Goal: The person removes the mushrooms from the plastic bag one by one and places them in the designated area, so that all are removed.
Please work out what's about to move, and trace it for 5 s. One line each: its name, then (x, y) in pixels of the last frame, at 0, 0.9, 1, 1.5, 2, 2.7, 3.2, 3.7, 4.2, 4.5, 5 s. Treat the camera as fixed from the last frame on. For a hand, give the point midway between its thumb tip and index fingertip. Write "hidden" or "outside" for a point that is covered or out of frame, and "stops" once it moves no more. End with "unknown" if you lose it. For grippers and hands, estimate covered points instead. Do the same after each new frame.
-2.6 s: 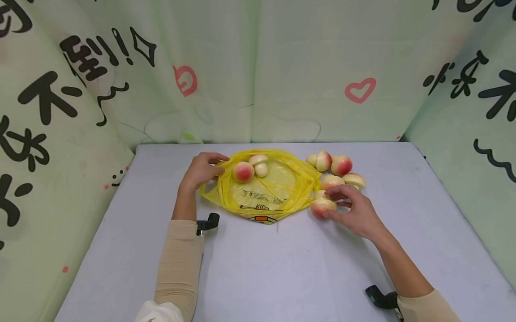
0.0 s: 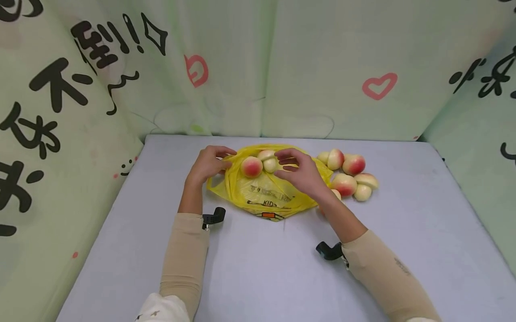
toy mushroom with red and cream cap: (268, 161) (268, 161) (268, 161) (268, 160) (268, 160) (269, 160) (273, 160) (279, 160) (282, 160) (284, 162) (292, 164)
right hand: (282, 164) (278, 157) (277, 158) (276, 157) (276, 157) (278, 158) (282, 158) (288, 158) (291, 159) (293, 161) (301, 163)

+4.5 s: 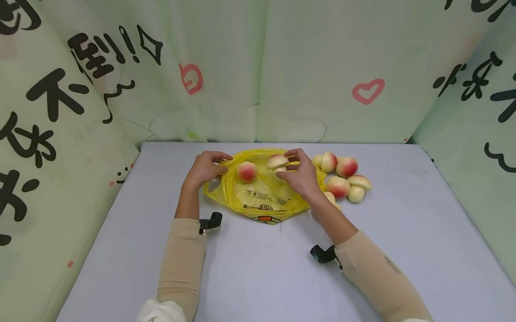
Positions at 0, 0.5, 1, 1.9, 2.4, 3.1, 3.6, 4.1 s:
toy mushroom with red and cream cap: (278, 165) (285, 167) (299, 169) (327, 177) (341, 185) (352, 196) (338, 213) (338, 213)
right hand: (287, 164) (295, 166) (307, 168) (335, 174) (347, 181) (360, 193) (364, 202) (361, 203)

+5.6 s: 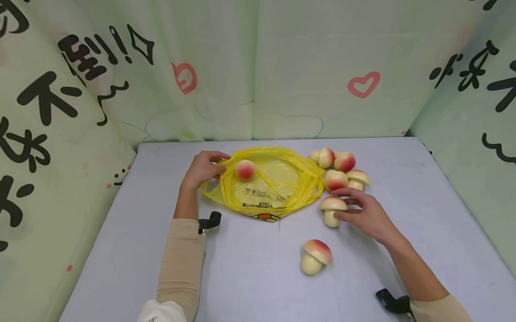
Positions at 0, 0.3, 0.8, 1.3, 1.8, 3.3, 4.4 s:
toy mushroom with red and cream cap: (316, 256) (316, 256) (316, 256) (316, 256) (316, 256) (313, 255) (324, 208)
toy mushroom with red and cream cap: (333, 210) (333, 210) (341, 207) (343, 208) (343, 207) (368, 224) (368, 224)
right hand: (338, 202) (338, 202) (347, 199) (348, 199) (348, 198) (321, 248) (331, 205)

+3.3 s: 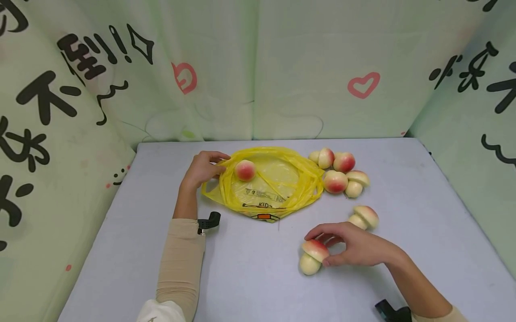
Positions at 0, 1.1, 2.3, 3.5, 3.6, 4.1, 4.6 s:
toy mushroom with red and cream cap: (313, 256) (323, 208) (323, 203) stops
toy mushroom with red and cream cap: (363, 219) (363, 219) (363, 219) (363, 219) (363, 219) (373, 223) (358, 213)
right hand: (320, 248) (330, 206) (332, 198) (363, 198) (367, 202) (376, 219) (363, 212)

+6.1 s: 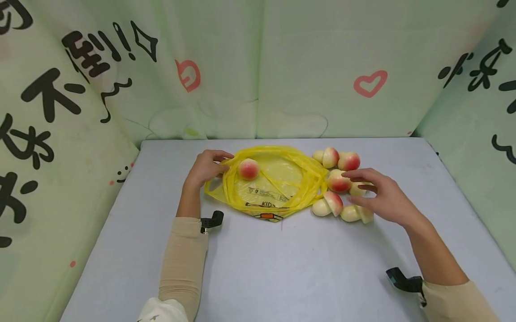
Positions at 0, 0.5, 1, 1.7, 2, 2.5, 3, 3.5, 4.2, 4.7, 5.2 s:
toy mushroom with red and cream cap: (248, 169) (248, 169) (248, 169) (248, 169) (248, 169) (249, 169) (248, 169) (252, 167) (274, 164) (308, 160) (334, 161)
right hand: (349, 187) (320, 172) (292, 163) (266, 165) (260, 165) (256, 167) (255, 168) (259, 166) (282, 163) (314, 159) (340, 159)

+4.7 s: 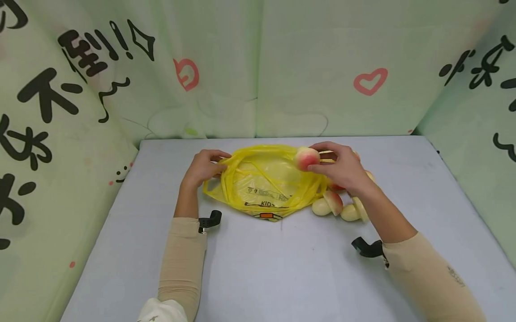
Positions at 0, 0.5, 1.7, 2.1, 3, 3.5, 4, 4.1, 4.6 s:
toy mushroom with red and cream cap: (307, 159) (334, 160) (381, 181) (390, 188) (382, 198) stops
right hand: (314, 158) (340, 158) (389, 180) (396, 188) (386, 195) (386, 193) (388, 189) (389, 187) unknown

